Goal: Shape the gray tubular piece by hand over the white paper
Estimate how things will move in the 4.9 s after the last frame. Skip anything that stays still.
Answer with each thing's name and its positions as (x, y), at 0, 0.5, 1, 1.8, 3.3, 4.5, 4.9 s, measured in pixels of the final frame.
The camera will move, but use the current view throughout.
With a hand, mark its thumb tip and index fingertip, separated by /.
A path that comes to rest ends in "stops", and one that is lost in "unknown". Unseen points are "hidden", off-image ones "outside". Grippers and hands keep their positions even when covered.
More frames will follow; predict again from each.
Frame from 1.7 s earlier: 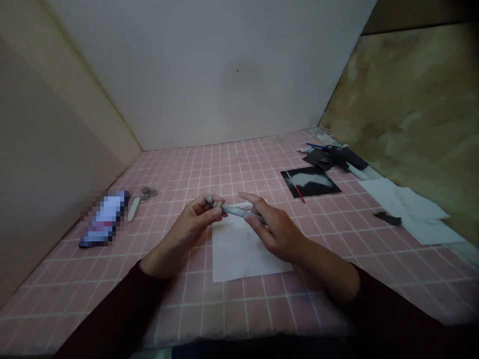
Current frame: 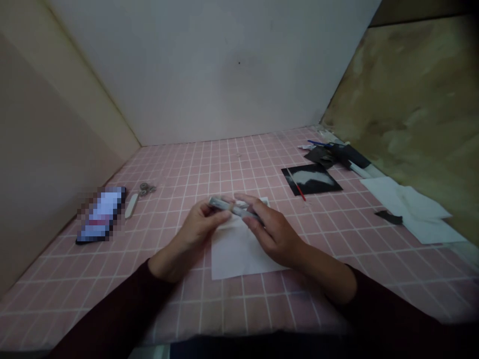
left hand: (230, 212)/(228, 202) (228, 210)/(225, 199) (218, 203)/(213, 195) (216, 204)/(217, 199) (226, 209)/(224, 202) (220, 207)/(219, 199) (217, 206)/(218, 199)
right hand: (246, 218)/(234, 197) (246, 216)/(236, 196) (250, 212)/(239, 193) (248, 218)/(233, 207) (248, 209)/(234, 198) stops

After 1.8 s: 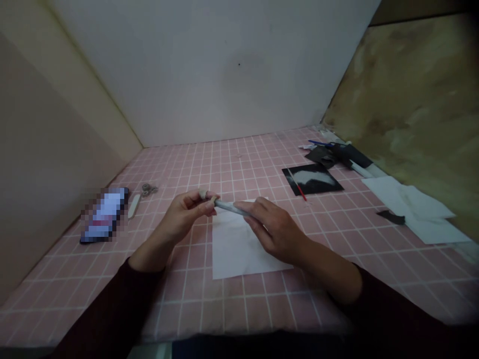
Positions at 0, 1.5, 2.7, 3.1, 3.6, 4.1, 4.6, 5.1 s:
left hand: (216, 204)/(217, 200) (226, 210)/(224, 203) (220, 207)/(219, 199) (217, 206)/(218, 199) (223, 211)/(224, 203) (228, 211)/(226, 203) (233, 216)/(232, 208) (224, 206)/(221, 198)
right hand: (247, 219)/(233, 208) (248, 209)/(234, 198) (250, 207)/(235, 201) (249, 208)/(235, 199) (249, 213)/(235, 200) (247, 209)/(233, 200) (245, 218)/(233, 199) (246, 217)/(237, 201)

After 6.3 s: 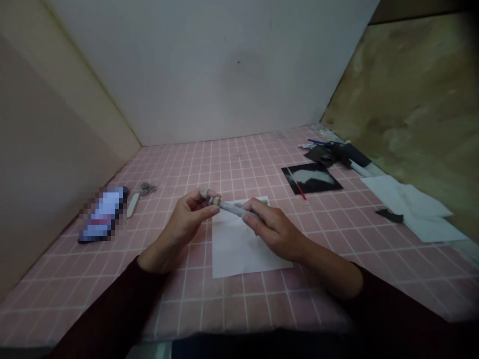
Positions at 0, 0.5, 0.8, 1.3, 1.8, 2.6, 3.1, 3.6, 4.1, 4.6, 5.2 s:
left hand: (225, 211)/(220, 201) (227, 213)/(223, 202) (226, 214)/(222, 202) (224, 210)/(218, 200) (225, 210)/(219, 201) (227, 214)/(221, 204) (223, 211)/(217, 200) (222, 210)/(215, 200) (226, 216)/(221, 203) (217, 206)/(211, 196) (218, 214)/(210, 206)

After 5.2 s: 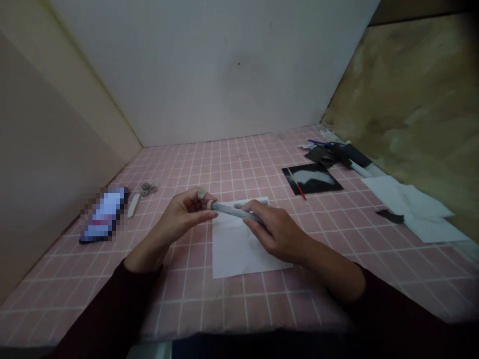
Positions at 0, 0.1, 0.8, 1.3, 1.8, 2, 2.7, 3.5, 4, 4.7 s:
gray rolled tube: (237, 212) (237, 213) (236, 215) (238, 209) (240, 213) (237, 213) (237, 208) (240, 227) (240, 215) (240, 214)
left hand: (218, 215)/(210, 207) (218, 216)/(211, 208) (220, 216)/(221, 207) (218, 206)/(214, 200) (217, 210)/(217, 201) (220, 212)/(220, 202) (226, 210)/(226, 202) (242, 222)/(246, 220) (238, 221)/(235, 225) (233, 214)/(236, 226)
right hand: (246, 221)/(244, 220) (246, 221)/(244, 220) (244, 222)/(242, 223) (245, 215)/(248, 223) (245, 221)/(244, 221) (244, 219)/(245, 224) (244, 215)/(246, 220) (246, 213)/(243, 203) (249, 219)/(250, 210) (250, 218)/(251, 207)

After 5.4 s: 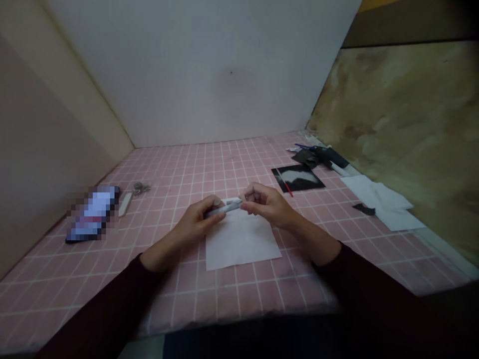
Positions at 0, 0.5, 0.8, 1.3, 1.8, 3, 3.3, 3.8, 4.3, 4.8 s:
left hand: (227, 213)/(221, 216) (226, 209)/(225, 219) (229, 213)/(222, 216) (227, 213)/(223, 216) (224, 211)/(217, 216) (226, 214)/(222, 216) (225, 211)/(216, 225) (226, 212)/(218, 223) (225, 216)/(222, 215) (222, 212)/(216, 210)
right hand: (239, 206)/(245, 201) (240, 208)/(241, 198) (237, 211)/(239, 205) (236, 213)/(237, 207) (238, 208)/(242, 204) (235, 216)/(235, 210) (234, 216)/(234, 209) (236, 216)/(235, 211) (235, 215)/(237, 213) (238, 207)/(243, 204)

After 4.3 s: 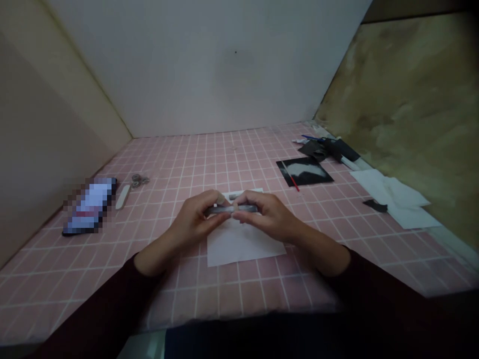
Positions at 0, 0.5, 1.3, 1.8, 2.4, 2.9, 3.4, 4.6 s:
gray rolled tube: (231, 209) (224, 201) (225, 200) (233, 207) (231, 204) (234, 211) (234, 203) (224, 199)
left hand: (229, 211)/(225, 210) (225, 206)/(219, 205) (227, 207)/(222, 204) (229, 210)/(227, 208) (228, 209)/(224, 209) (228, 207)/(217, 225) (228, 207)/(218, 220) (226, 205)/(219, 205)
right hand: (239, 210)/(242, 208) (243, 202)/(248, 198) (243, 202)/(243, 199) (238, 209)/(239, 207) (240, 209)/(238, 202) (239, 214)/(236, 205) (241, 211)/(237, 201) (251, 194)/(252, 189)

